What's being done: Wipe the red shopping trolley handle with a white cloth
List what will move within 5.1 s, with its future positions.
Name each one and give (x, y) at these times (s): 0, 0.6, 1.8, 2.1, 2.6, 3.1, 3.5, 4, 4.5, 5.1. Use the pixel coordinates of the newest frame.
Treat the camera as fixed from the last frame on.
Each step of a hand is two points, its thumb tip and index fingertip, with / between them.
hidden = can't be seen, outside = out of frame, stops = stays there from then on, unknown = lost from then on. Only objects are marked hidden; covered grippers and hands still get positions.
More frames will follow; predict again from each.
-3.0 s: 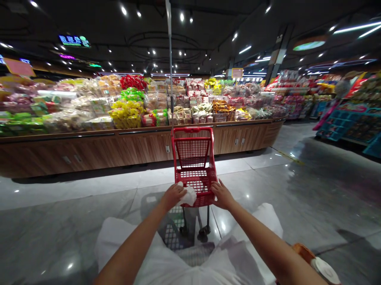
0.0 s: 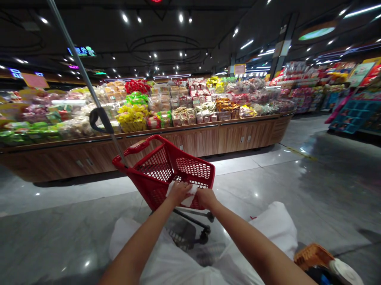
red shopping trolley: (173, 176) (177, 178) (184, 179) (190, 176) (197, 174) stops
white cloth: (186, 192) (171, 186) (176, 181) (180, 178) (186, 177) (195, 179) (185, 178) (189, 177) (183, 176) (183, 178)
left hand: (191, 195)/(192, 186) (180, 184)/(176, 180) (175, 177)/(177, 175) (180, 176)/(176, 172) (186, 174)/(187, 171) (199, 178)/(200, 170) (184, 176)/(184, 170) (197, 176)/(192, 173) (184, 175)/(186, 169) (183, 173)/(186, 171)
right hand: (196, 195)/(195, 194) (200, 188)/(196, 185) (203, 176)/(204, 179) (209, 175)/(210, 177) (205, 176)/(202, 176) stops

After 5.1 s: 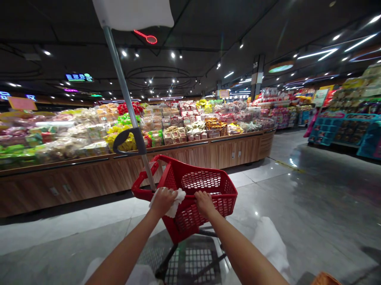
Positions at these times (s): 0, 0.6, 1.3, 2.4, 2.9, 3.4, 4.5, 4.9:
red shopping trolley: (189, 197) (190, 197) (191, 197) (199, 191) (202, 186) (203, 184) (199, 190) (194, 191)
white cloth: (174, 202) (182, 203) (183, 201) (159, 192) (168, 176) (185, 179) (183, 186) (182, 189)
left hand: (174, 197)/(177, 194) (184, 198)/(186, 195) (186, 198)/(189, 194) (169, 194)/(170, 189) (167, 177)/(171, 171) (193, 182)/(194, 174) unknown
right hand: (198, 199)/(195, 198) (199, 199)/(195, 196) (199, 199)/(195, 196) (182, 190)/(178, 188) (207, 185)/(203, 183) (193, 189)/(198, 188) (212, 177)/(203, 171) (197, 184)/(191, 174)

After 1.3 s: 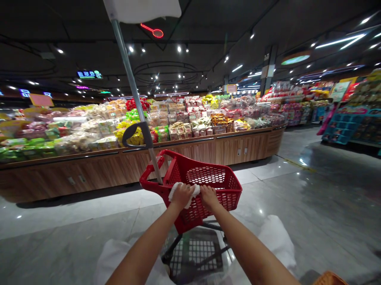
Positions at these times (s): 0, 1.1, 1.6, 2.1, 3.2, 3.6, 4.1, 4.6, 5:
red shopping trolley: (195, 190) (203, 184) (206, 180) (207, 178) (203, 183) (198, 184) stops
white cloth: (187, 193) (165, 184) (173, 169) (190, 172) (187, 179) (186, 182) (189, 183) (189, 183) (178, 178)
left hand: (190, 191)/(193, 187) (174, 186)/(175, 182) (172, 170)/(176, 165) (198, 175)/(198, 168) unknown
right hand: (203, 193)/(199, 190) (186, 182)/(182, 181) (211, 179)/(207, 177) (197, 183)/(202, 182) (216, 172)/(207, 165) (201, 178)/(196, 168) (202, 175)/(204, 174) stops

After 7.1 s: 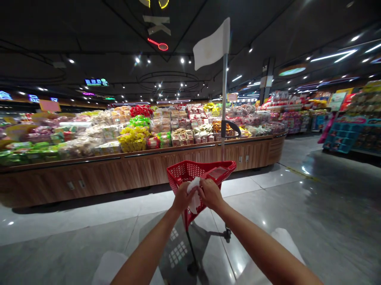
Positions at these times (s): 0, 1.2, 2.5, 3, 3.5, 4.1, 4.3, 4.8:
red shopping trolley: (194, 186) (191, 194) (186, 199) (183, 199) (181, 199) (181, 201) (181, 202) (185, 200)
white cloth: (194, 194) (203, 197) (211, 201) (201, 201) (193, 203) (197, 202) (190, 204) (188, 206)
left hand: (194, 187)/(194, 186) (201, 197)/(202, 188) (217, 191)/(217, 189) (203, 197)/(206, 190) (196, 201)/(198, 192) (198, 196)/(198, 194) (195, 198)/(195, 195) (192, 201)/(192, 197)
right hand: (197, 187)/(196, 184) (215, 191)/(217, 193) (219, 186)/(222, 189) (215, 185)/(219, 189) (214, 185)/(217, 189) (214, 186)/(217, 190) (214, 185)/(218, 190) (221, 183)/(224, 187)

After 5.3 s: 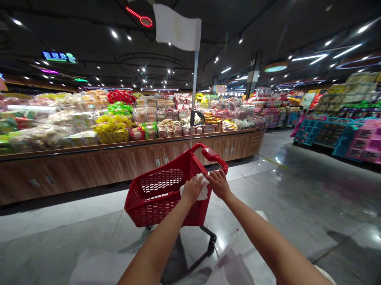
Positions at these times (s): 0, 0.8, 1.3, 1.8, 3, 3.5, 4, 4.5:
red shopping trolley: (174, 192) (178, 190) (178, 186) (182, 184) (194, 182) (193, 180) (179, 180) (169, 186)
white cloth: (199, 188) (164, 205) (162, 206) (153, 208) (177, 202) (189, 207) (176, 197) (150, 188)
left hand: (203, 183)/(201, 178) (170, 201)/(170, 195) (171, 200)/(170, 195) (155, 213)/(162, 205) (180, 210)/(181, 202) (194, 213)/(194, 206) (177, 202)/(182, 196) (154, 191)/(158, 185)
right hand: (209, 179)/(205, 176) (192, 191)/(191, 190) (177, 199)/(174, 193) (189, 199)/(189, 188) (199, 210)/(196, 209) (212, 206)/(209, 205) (194, 213)/(194, 210) (197, 205)/(201, 207)

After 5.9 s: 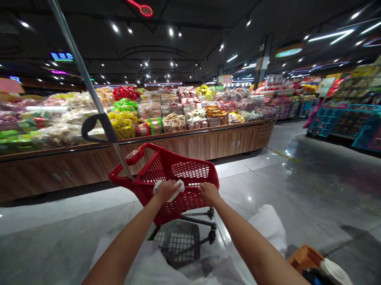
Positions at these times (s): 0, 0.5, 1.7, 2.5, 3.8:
red shopping trolley: (171, 182) (173, 183) (173, 185) (185, 180) (199, 172)
white cloth: (174, 189) (184, 189) (153, 188) (134, 174) (183, 163)
left hand: (175, 188)/(180, 185) (188, 191)/(187, 182) (152, 188)/(161, 184) (150, 178)/(151, 174) (187, 160)/(187, 156)
right hand: (199, 187)/(201, 189) (199, 188)/(201, 189) (200, 187)/(202, 188) (185, 186)/(181, 177) (193, 167)/(199, 167)

